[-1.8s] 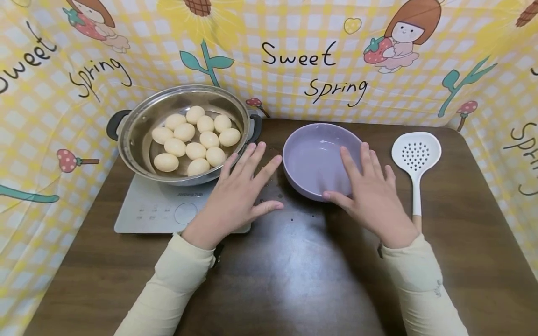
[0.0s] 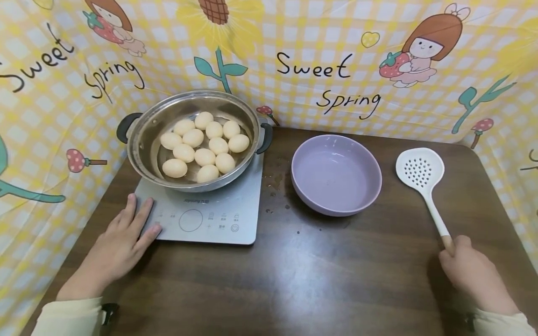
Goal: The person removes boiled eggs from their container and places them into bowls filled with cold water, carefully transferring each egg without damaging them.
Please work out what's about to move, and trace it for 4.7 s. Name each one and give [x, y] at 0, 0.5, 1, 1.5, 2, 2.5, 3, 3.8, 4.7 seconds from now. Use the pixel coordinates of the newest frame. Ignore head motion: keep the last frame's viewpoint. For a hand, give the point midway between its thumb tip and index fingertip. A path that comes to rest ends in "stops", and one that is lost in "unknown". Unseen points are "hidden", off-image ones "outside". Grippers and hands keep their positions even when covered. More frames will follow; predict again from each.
white slotted spoon with wooden handle: [429, 201] [431, 200] [428, 199] [426, 189] [406, 186] [384, 183] [355, 173] [314, 147] [266, 137]
right hand: [439, 248] [448, 242] [447, 239] [452, 234] [437, 227] [423, 221] [397, 206] [364, 176] [314, 158]

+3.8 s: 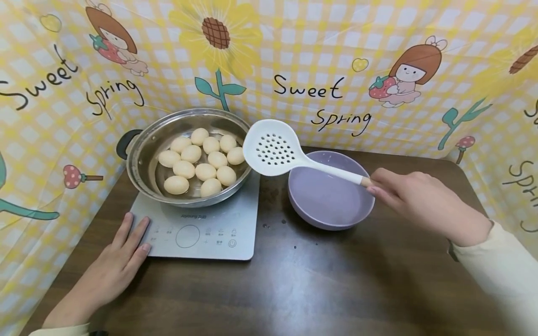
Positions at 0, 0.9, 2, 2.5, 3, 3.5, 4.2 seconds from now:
white slotted spoon with wooden handle: [311, 163] [265, 154] [245, 163] [241, 170] stops
pale boiled egg: [211, 188] [211, 188] [206, 192] [204, 192] [198, 189] [196, 189] [193, 183]
right hand: [359, 191] [311, 174] [291, 177] [287, 178] [286, 178] [284, 173] [284, 169]

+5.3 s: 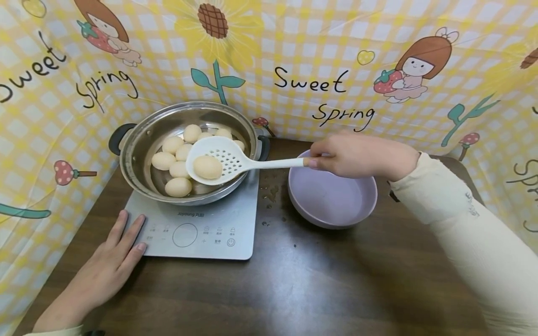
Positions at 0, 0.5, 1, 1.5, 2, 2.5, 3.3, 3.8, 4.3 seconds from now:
white slotted spoon with wooden handle: [255, 164] [276, 165] [297, 164] [317, 165] [342, 171] [348, 183] [352, 185] [354, 178] [358, 164]
pale boiled egg: [208, 167] [230, 166] [252, 161] [276, 159] [305, 161] [325, 165] [317, 182] [318, 183] [320, 209]
right hand: [303, 168] [324, 173] [347, 174] [365, 179] [388, 185] [390, 197] [391, 204] [396, 201] [404, 190]

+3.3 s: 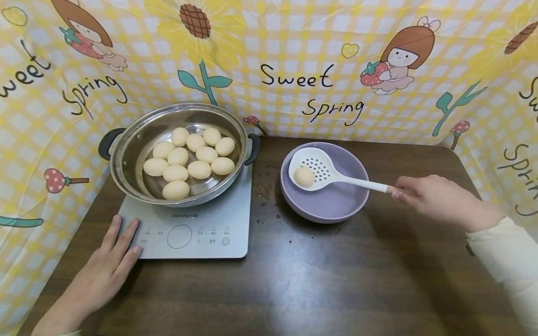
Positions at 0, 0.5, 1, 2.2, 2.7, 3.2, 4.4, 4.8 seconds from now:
white slotted spoon with wooden handle: [344, 178] [346, 171] [348, 157] [330, 155] [299, 154] [274, 154] [230, 151] [226, 151]
pale boiled egg: [304, 176] [306, 177] [305, 204] stops
right hand: [383, 195] [388, 192] [394, 180] [378, 178] [349, 171] [325, 167] [281, 160] [280, 161]

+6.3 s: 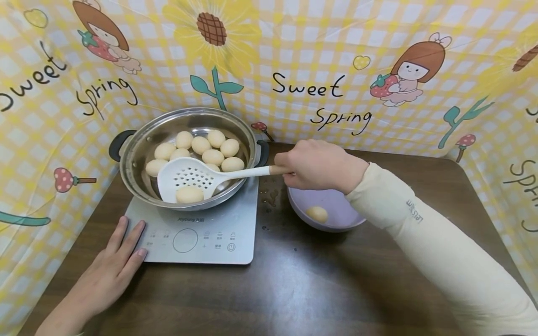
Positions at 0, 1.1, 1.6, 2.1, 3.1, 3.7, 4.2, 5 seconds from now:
white slotted spoon with wooden handle: [227, 175] [239, 171] [281, 168] [327, 175] [351, 191] [353, 185] [361, 169] [350, 161]
pale boiled egg: [189, 195] [192, 178] [235, 171] [286, 172] [316, 189] [315, 186] [316, 197] [316, 197]
right hand: [279, 175] [295, 175] [342, 181] [380, 194] [396, 212] [397, 207] [407, 194] [396, 189]

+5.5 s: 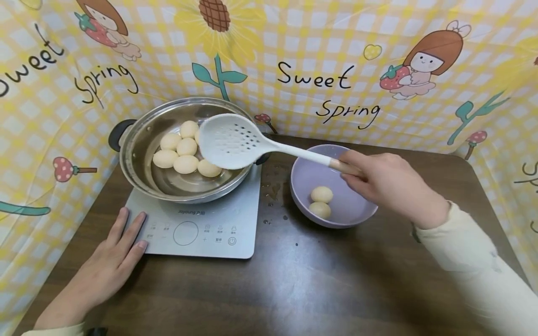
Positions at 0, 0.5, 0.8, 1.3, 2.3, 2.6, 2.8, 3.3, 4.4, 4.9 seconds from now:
white slotted spoon with wooden handle: [277, 147] [248, 138] [249, 145] [240, 166] [237, 167] [236, 167] [237, 166] [259, 154] [339, 162] [359, 173]
pale boiled egg: [209, 168] [209, 168] [207, 176] [202, 187] [192, 185] [188, 178] [189, 176] [209, 154] [297, 148] [314, 163]
right hand: [332, 172] [302, 159] [299, 163] [293, 172] [288, 174] [285, 173] [286, 172] [312, 164] [387, 180] [404, 190]

